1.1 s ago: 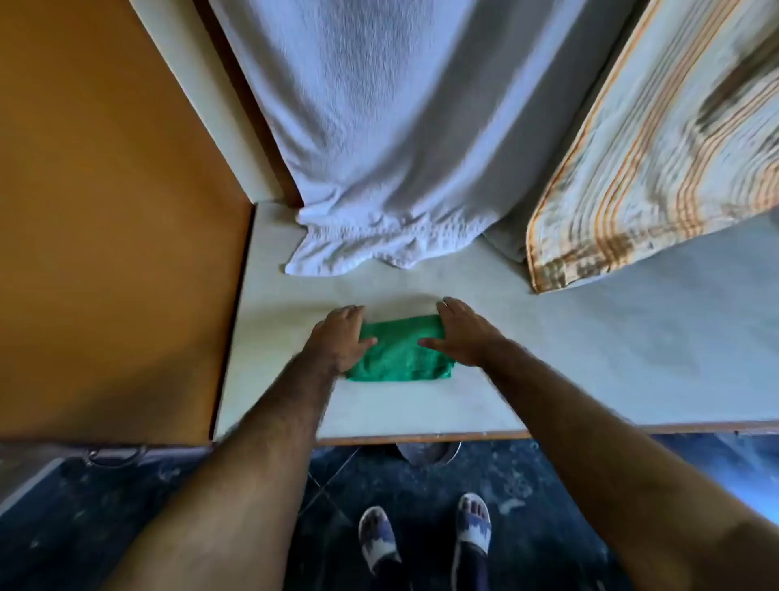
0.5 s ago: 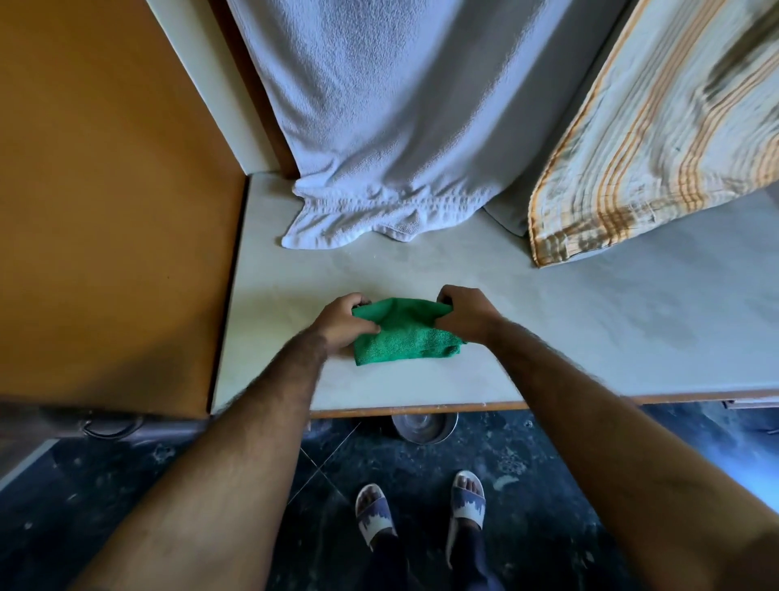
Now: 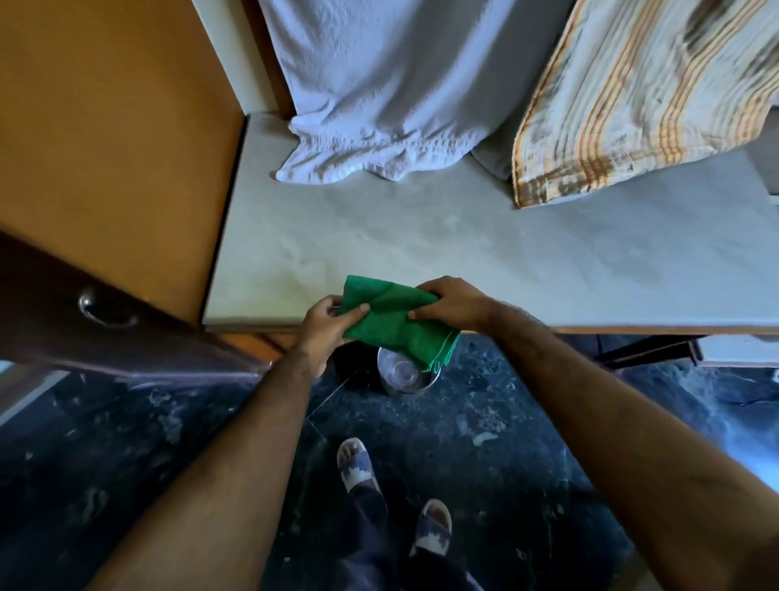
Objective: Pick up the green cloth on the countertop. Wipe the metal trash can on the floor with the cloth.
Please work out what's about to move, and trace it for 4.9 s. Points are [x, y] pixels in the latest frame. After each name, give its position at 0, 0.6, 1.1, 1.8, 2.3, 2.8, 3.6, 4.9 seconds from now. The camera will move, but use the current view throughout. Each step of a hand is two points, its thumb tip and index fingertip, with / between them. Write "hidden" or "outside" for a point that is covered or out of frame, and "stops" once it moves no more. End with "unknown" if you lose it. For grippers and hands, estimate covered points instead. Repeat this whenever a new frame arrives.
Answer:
green cloth: [396, 319] [371, 423] [359, 390] [379, 366] [369, 375] [393, 386] [385, 383] [404, 361]
perforated metal trash can: [407, 372] [407, 372] [407, 372] [395, 380] [393, 390] [403, 398] [404, 401] [400, 386]
left hand: [366, 308]/[357, 305] [365, 405]/[380, 405] [352, 376]/[365, 374] [381, 360]/[379, 349] [367, 362]/[366, 364] [392, 376]/[390, 371] [385, 376]/[383, 373] [405, 353]/[407, 351]
right hand: [411, 314]/[408, 306] [369, 439]/[370, 430] [379, 389]/[387, 369] [390, 385]/[389, 377] [402, 388]/[398, 382] [413, 383]/[417, 379] [415, 387]/[419, 384] [410, 399]/[407, 389]

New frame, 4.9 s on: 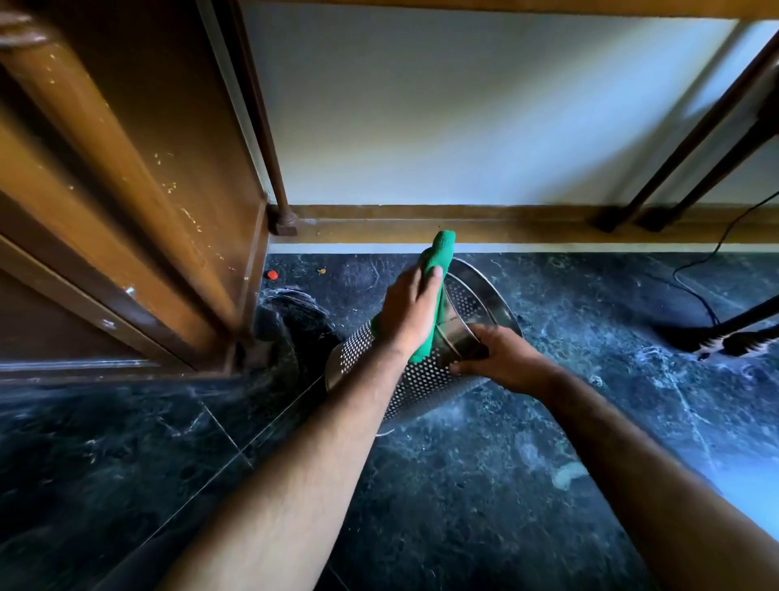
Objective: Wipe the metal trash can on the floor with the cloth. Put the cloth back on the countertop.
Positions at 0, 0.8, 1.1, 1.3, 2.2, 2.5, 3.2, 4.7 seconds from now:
green cloth: [435, 292] [436, 307] [383, 369] [398, 328] [336, 328] [339, 325] [328, 274] hidden
perforated metal trash can: [428, 347] [436, 376] [442, 383] [438, 361] [437, 324] [434, 326] [440, 305] [440, 305]
left hand: [438, 267]/[438, 278] [445, 276]/[442, 285] [383, 345]/[379, 357] [412, 287]/[402, 310] [314, 308]/[318, 303] [317, 303]/[328, 304] [266, 227]/[327, 252] unknown
right hand: [452, 375]/[445, 352] [465, 382]/[463, 362] [463, 355]/[471, 344] [445, 362]/[447, 344] [415, 352]/[416, 341] [410, 363]/[411, 348] [403, 265]/[381, 257] unknown

